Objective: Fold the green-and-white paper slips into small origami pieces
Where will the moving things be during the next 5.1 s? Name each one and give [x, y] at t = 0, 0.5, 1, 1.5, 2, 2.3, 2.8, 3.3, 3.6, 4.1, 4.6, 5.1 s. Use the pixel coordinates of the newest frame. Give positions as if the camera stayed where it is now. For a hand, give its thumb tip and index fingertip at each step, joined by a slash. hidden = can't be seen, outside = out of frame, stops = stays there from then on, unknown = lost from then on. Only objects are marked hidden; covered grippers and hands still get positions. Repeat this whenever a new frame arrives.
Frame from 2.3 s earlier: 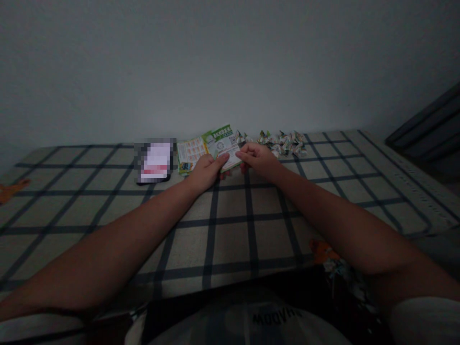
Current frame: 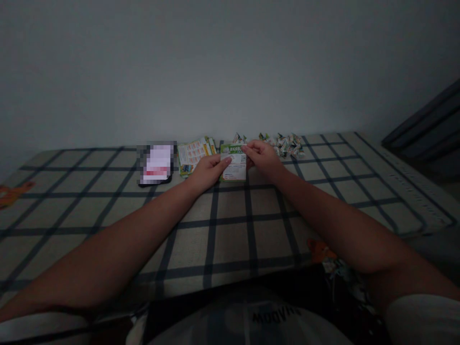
green-and-white paper slip: [233, 162] [231, 158] [228, 155] [225, 153] [221, 150] [221, 151] [225, 155] [230, 159] stops
left hand: [233, 160]/[231, 168] [229, 156]/[221, 170] unknown
right hand: [237, 145]/[244, 153] [236, 150]/[238, 153] [234, 156]/[237, 159] [237, 148]/[237, 151] [259, 165]/[260, 158] [260, 161]/[260, 159] [263, 150]/[267, 149] [270, 153]/[276, 153] [270, 153]/[272, 155] [260, 146]/[264, 147] [256, 149]/[254, 150] [258, 148]/[256, 149]

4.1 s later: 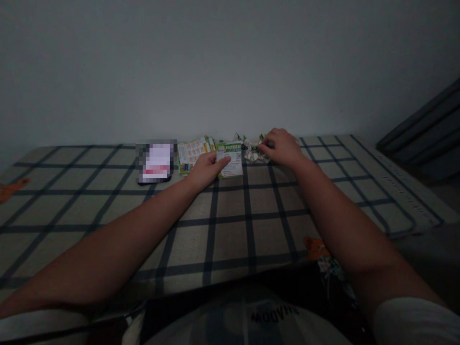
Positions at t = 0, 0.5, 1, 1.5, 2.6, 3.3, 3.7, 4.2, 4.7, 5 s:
right hand: [259, 147]/[262, 148] [255, 150]/[253, 150] [257, 148]/[254, 149] [255, 147]/[252, 146] [251, 165]/[256, 159] [265, 146]/[266, 146] [266, 160]/[263, 158] [272, 160]/[269, 152] [266, 150]/[263, 149] [228, 151]/[230, 156]

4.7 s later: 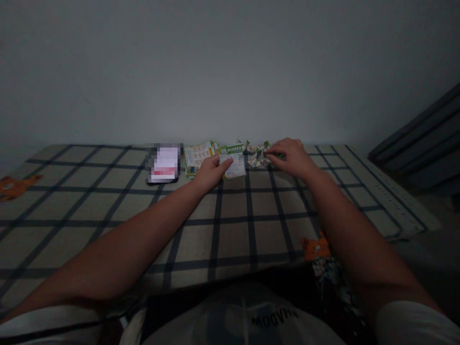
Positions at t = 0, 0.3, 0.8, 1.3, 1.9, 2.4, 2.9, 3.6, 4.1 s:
right hand: [268, 157]/[264, 155] [233, 156]/[234, 161] [242, 152]/[243, 158] [242, 153]/[244, 156] [241, 159]/[242, 163] [243, 153]/[244, 148] [243, 153]/[244, 156] [243, 155]/[244, 161] [243, 158]/[242, 162]

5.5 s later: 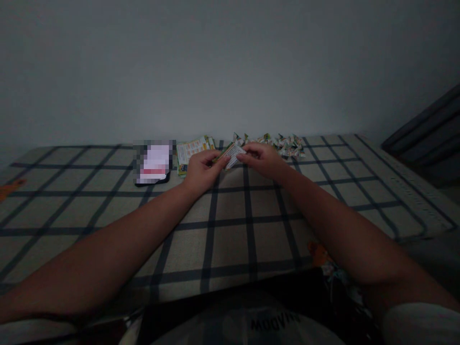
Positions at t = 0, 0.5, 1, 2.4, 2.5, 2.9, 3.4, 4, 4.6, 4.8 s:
left hand: [229, 158]/[229, 163] [235, 162]/[232, 167] [230, 158]/[221, 171] [232, 160]/[219, 174] [231, 158]/[217, 173] [232, 159]/[223, 171] [231, 158]/[223, 171] [232, 158]/[226, 164] [229, 155]/[219, 171] [229, 156]/[219, 169]

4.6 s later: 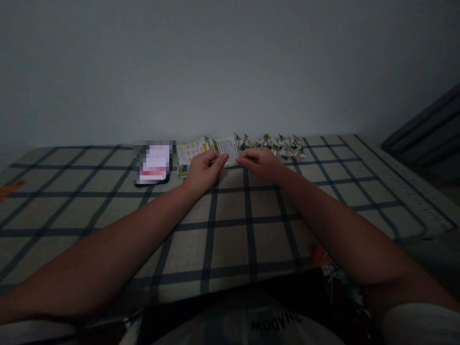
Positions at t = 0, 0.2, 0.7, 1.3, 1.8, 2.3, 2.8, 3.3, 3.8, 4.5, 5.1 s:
green-and-white paper slip: [228, 151] [227, 152] [230, 157] [236, 163] [237, 167] [238, 171] [236, 168] [235, 165] [234, 166] [236, 167] [234, 158]
left hand: [228, 155]/[219, 171] [229, 156]/[218, 170] [224, 151]/[221, 162] [230, 158]/[232, 161] [230, 159]/[233, 166] [232, 163]/[231, 171] [228, 161]/[228, 169] [227, 157]/[227, 164] [228, 158]/[228, 165] [231, 159]/[235, 163] [229, 156]/[232, 158]

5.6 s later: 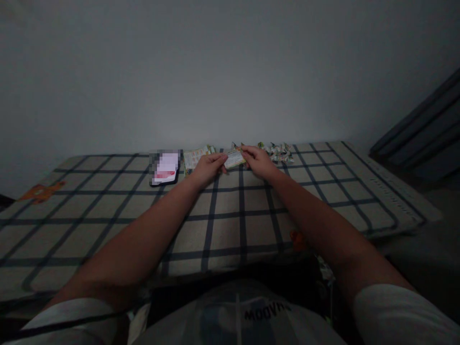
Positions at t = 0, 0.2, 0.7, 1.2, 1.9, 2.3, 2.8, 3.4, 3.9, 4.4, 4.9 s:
green-and-white paper slip: [234, 159] [233, 158] [231, 156] [227, 153] [227, 155] [229, 159] [231, 167] [230, 168] [231, 162] stops
left hand: [228, 155]/[227, 166] [226, 156]/[226, 168] [227, 158]/[228, 165] [225, 155]/[225, 161] [226, 159]/[226, 169] [232, 162]/[234, 156] [234, 165]/[236, 166] [233, 165]/[230, 173] [227, 159]/[230, 153] [227, 160]/[230, 163] [226, 159]/[227, 167]
right hand: [240, 153]/[234, 151] [239, 153]/[235, 152] [239, 154]/[236, 147] [237, 160]/[235, 143] [238, 160]/[235, 157] [228, 175]/[231, 167] [234, 162]/[236, 165] [234, 162]/[234, 163] stops

